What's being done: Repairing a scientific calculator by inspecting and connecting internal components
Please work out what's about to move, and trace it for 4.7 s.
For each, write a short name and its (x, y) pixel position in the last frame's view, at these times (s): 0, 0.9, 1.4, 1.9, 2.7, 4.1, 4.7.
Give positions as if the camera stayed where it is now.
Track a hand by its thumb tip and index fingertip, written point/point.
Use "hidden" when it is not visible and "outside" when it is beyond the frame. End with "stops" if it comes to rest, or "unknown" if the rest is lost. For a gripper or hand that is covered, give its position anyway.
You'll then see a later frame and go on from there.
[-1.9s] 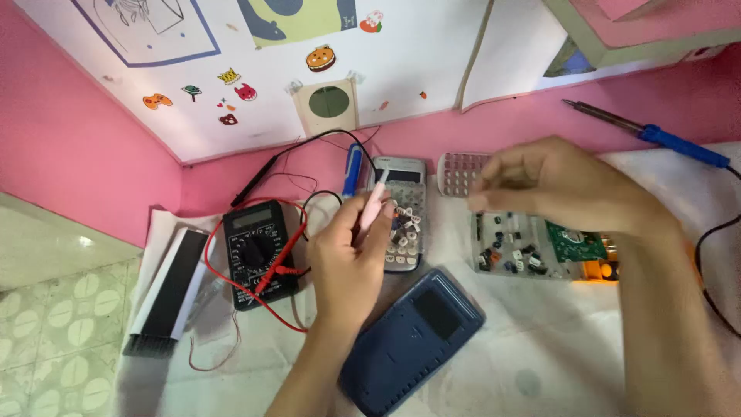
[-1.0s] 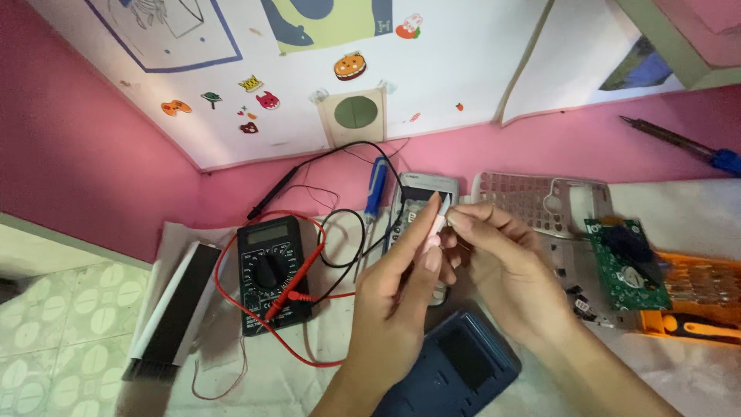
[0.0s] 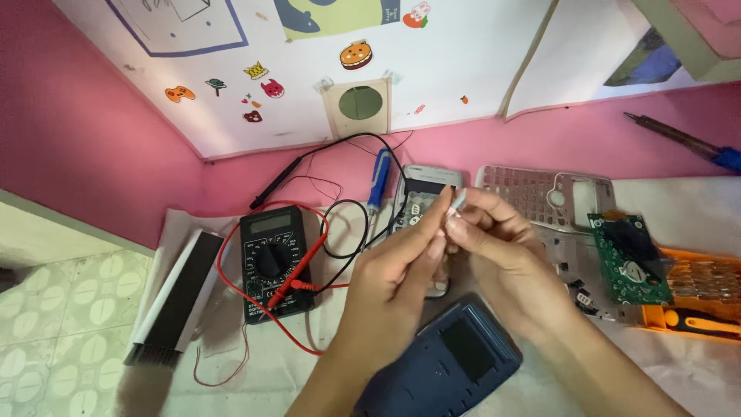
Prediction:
left hand: (439, 244)/(446, 193) (440, 247)/(441, 194) (447, 257)/(458, 200) (443, 260)/(454, 204) (432, 248)/(450, 198) (430, 245)/(437, 192) (437, 252)/(444, 197)
right hand: (459, 228)/(461, 195) (459, 228)/(462, 205) (464, 235)/(464, 207) (460, 231)/(464, 218) (465, 229)/(466, 210) (459, 225)/(449, 199) (452, 239)/(451, 231)

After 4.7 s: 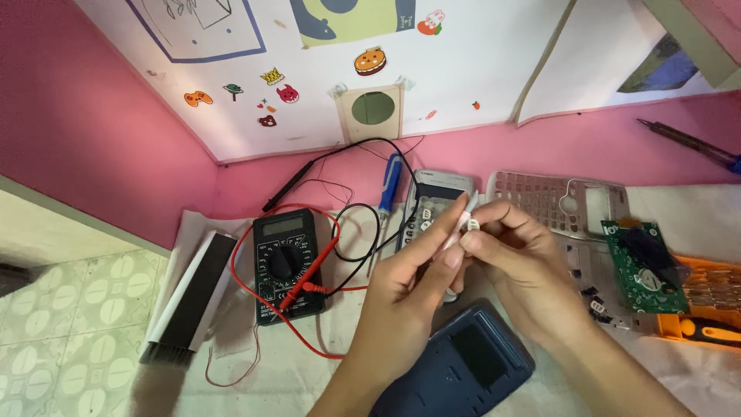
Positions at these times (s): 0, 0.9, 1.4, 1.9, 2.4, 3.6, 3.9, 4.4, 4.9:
pink craft knife: (460, 225) (461, 224) (462, 224) (466, 224) (466, 222) (412, 205) (433, 213) (463, 223) (459, 220)
left hand: (455, 251)/(462, 198) (452, 250)/(461, 201) (454, 250)/(462, 202) (456, 253)/(466, 200) (456, 256)/(465, 199) (412, 223)/(413, 184) (432, 238)/(435, 187) (455, 252)/(462, 199) (451, 252)/(458, 200)
right hand: (469, 239)/(468, 231) (471, 233)/(471, 213) (470, 230)/(456, 224) (467, 234)/(460, 197) (469, 233)/(463, 190) (476, 229)/(473, 196) (482, 224)/(466, 203) (482, 218)/(462, 231) (480, 219)/(461, 210)

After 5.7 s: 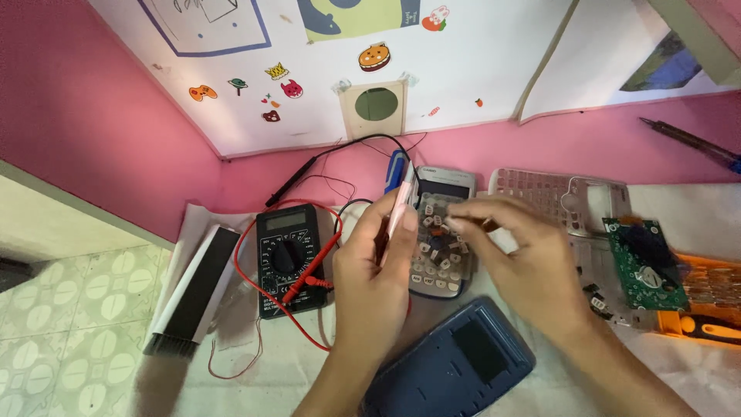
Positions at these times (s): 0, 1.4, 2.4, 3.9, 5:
pink craft knife: (399, 205) (411, 211) (418, 210) (456, 222) (483, 234)
black calculator key: hidden hidden (540, 232) (510, 202) (508, 225)
left hand: (411, 218)/(413, 195) (422, 224)/(420, 197) (431, 222)/(429, 197) (467, 244)/(462, 187) (487, 261)/(494, 204)
right hand: (457, 231)/(450, 208) (556, 234)/(539, 235) (547, 227)/(546, 236) (515, 212)/(513, 192) (507, 234)/(505, 215)

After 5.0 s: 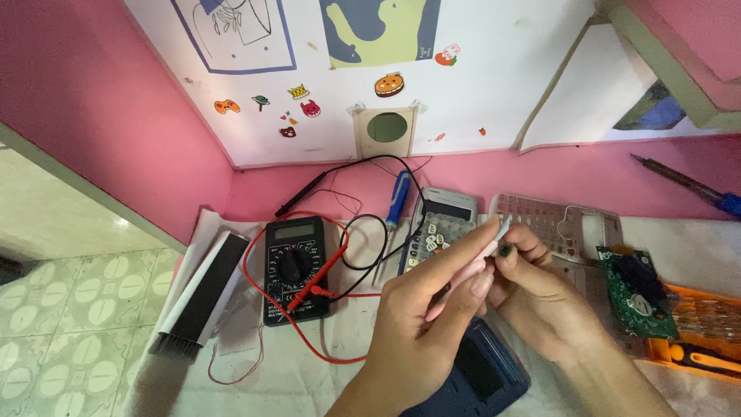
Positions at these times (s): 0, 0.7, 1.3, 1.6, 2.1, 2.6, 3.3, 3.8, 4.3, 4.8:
pink craft knife: (483, 255) (487, 251) (483, 252) (488, 249) (487, 247) (453, 229) (485, 242) (493, 249) (456, 236) (481, 242)
black calculator key: (505, 249) (496, 248) (511, 249) (493, 251) (499, 241) (494, 228) (494, 248) (488, 254) (484, 231) (478, 249)
left hand: (485, 280)/(493, 228) (478, 279)/(489, 224) (475, 282)/(484, 228) (483, 279)/(485, 224) (480, 279)/(487, 224) (451, 261)/(452, 206) (478, 277)/(485, 220) (482, 281)/(498, 224) (458, 258)/(464, 207) (469, 270)/(484, 219)
right hand: (503, 258)/(503, 240) (498, 251)/(492, 238) (510, 256)/(501, 235) (495, 251)/(491, 236) (502, 247)/(500, 221) (502, 236)/(481, 221) (489, 263)/(497, 243) (489, 259)/(499, 245) (491, 247)/(487, 216) (479, 259)/(479, 215)

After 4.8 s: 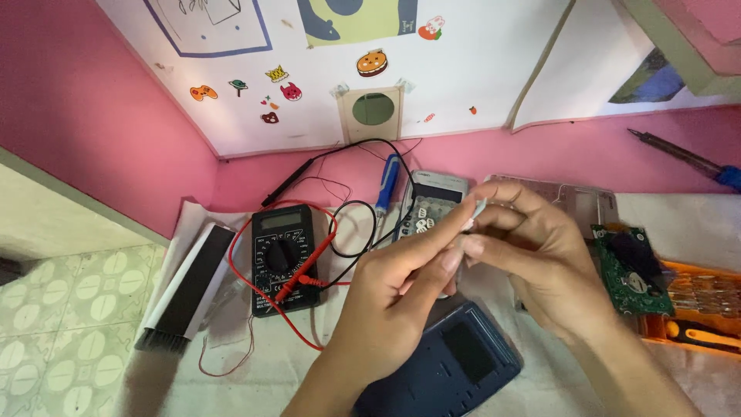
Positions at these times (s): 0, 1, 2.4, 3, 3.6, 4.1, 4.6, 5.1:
pink craft knife: (467, 226) (468, 227) (463, 222) (462, 226) (379, 192) (388, 191) (394, 192) (400, 192)
black calculator key: (467, 233) (464, 234) (463, 230) (464, 231) (445, 217) (433, 224) (435, 224) hidden
left hand: (455, 256)/(470, 202) (452, 253)/(471, 203) (452, 256)/(466, 200) (458, 256)/(472, 201) (384, 204)/(378, 165) (389, 206)/(388, 167) (395, 209)/(391, 170) (400, 214)/(395, 174)
right hand: (467, 243)/(467, 197) (469, 237)/(469, 186) (470, 236)/(472, 203) (471, 234)/(466, 206) (451, 220)/(449, 214) (443, 230)/(434, 221) (445, 225)/(439, 221) (540, 169)/(537, 162)

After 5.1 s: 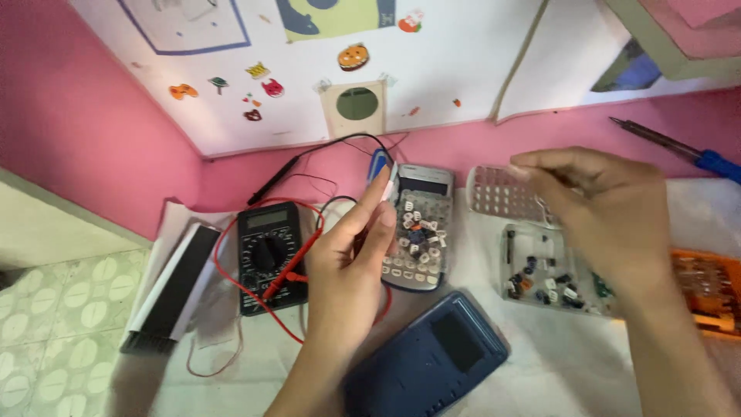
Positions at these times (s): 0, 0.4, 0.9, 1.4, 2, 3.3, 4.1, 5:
pink craft knife: (387, 192) (411, 208) (418, 211) (419, 210) (418, 207) (419, 209) (417, 208) (423, 209)
left hand: (387, 215)/(382, 174) (411, 229)/(406, 189) (420, 232)/(416, 191) stops
right hand: (525, 165)/(522, 158) (532, 213)/(515, 207) (526, 231)/(512, 246) (525, 228)/(534, 266) (532, 224)/(520, 239) (540, 252)/(569, 280) (557, 238)/(581, 274) (559, 274)/(561, 277)

